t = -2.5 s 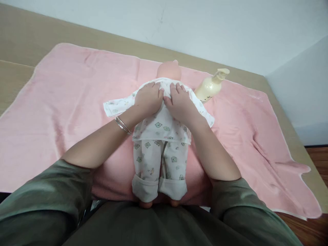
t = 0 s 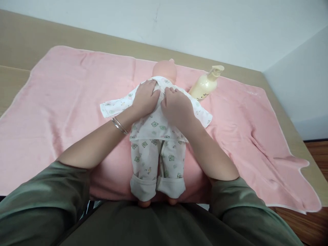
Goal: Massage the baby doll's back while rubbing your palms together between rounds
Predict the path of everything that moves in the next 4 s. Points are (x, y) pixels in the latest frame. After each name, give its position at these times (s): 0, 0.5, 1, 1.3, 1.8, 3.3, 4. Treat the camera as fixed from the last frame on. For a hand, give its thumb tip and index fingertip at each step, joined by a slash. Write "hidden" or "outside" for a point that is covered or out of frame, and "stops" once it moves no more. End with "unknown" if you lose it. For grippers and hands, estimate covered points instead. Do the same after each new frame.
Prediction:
left hand: (157, 89)/(161, 86) (157, 89)/(161, 83) (153, 91)/(157, 80) (153, 91)/(159, 83) (153, 92)/(159, 85) (185, 49)/(189, 54) (113, 16)/(128, 14)
right hand: (165, 97)/(164, 94) (162, 94)/(163, 81) (162, 95)/(160, 82) (165, 91)/(163, 77) (162, 93)/(159, 79) (204, 69)/(197, 63) (209, 66)/(200, 67)

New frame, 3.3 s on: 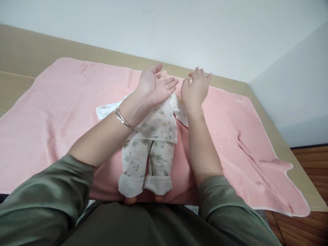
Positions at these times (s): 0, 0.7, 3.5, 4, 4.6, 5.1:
baby doll in white patterned pajamas: (152, 128) (152, 128) (152, 128) (152, 128) (152, 128) (145, 127)
left hand: (170, 63)/(175, 67) (109, 38)/(116, 39) (99, 35)/(169, 39) (157, 80)/(185, 105) (142, 74)/(152, 72) (145, 93)/(151, 88)
right hand: (188, 79)/(183, 74) (193, 76)/(187, 77) (127, 89)/(138, 48) (142, 87)/(128, 43) (150, 105)/(147, 90) (152, 102)/(159, 92)

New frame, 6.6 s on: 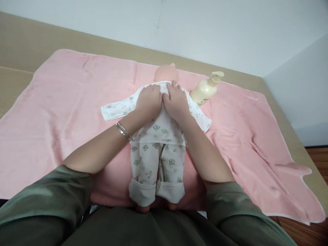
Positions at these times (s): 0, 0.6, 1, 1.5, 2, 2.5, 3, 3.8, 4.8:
left hand: (158, 92)/(160, 91) (155, 93)/(158, 95) (160, 95)/(162, 92) (164, 99)/(164, 89) (161, 93)/(160, 95) (160, 92)/(159, 94) (160, 92)/(159, 93) (160, 90)/(158, 96) (159, 94)/(157, 99)
right hand: (165, 95)/(164, 84) (165, 101)/(166, 92) (166, 96)/(172, 86) (169, 93)/(173, 85) (167, 93)/(169, 93) (167, 97)/(167, 98) (167, 94)/(171, 83) (165, 97)/(166, 98) (166, 90)/(171, 93)

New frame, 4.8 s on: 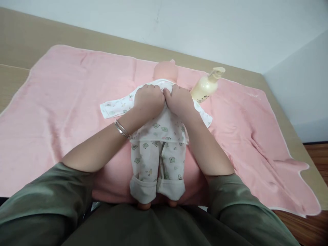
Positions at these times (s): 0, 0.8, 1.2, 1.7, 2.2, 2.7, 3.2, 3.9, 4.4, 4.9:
left hand: (159, 91)/(158, 96) (160, 90)/(160, 93) (162, 91)/(160, 92) (159, 87)/(158, 91) (159, 87)/(159, 89) (159, 87)/(158, 89) (159, 89)/(159, 92) (158, 87)/(158, 93) (163, 97)/(164, 92) (162, 93)/(163, 92)
right hand: (166, 87)/(171, 90) (168, 90)/(167, 90) (170, 87)/(168, 87) (164, 92)/(166, 86) (165, 89)/(170, 81) (165, 88)/(170, 81) (165, 90)/(170, 83) (164, 93)/(166, 85) (167, 88)/(173, 83) (169, 90)/(165, 91)

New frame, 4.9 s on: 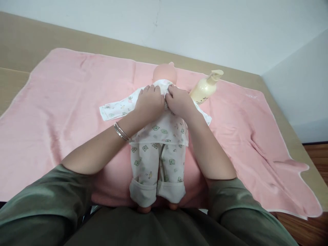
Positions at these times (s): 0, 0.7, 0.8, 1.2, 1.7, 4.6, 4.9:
left hand: (161, 95)/(162, 94) (158, 88)/(157, 95) (158, 88)/(157, 95) (158, 88)/(157, 94) (157, 82)/(153, 92) (224, 63)/(212, 70) (195, 52)/(202, 60)
right hand: (168, 92)/(164, 93) (167, 93)/(165, 90) (167, 92)/(167, 86) (166, 90)/(167, 92) (168, 86)/(170, 86) (205, 68)/(199, 69) (205, 73)/(200, 67)

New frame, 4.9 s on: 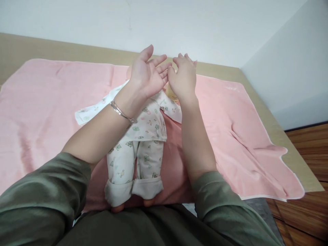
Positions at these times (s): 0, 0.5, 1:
left hand: (153, 48)/(168, 56) (57, 7)/(108, 8) (16, 9)/outside
right hand: (172, 68)/(168, 63) (170, 66)/(169, 65) (173, 69)/(172, 68)

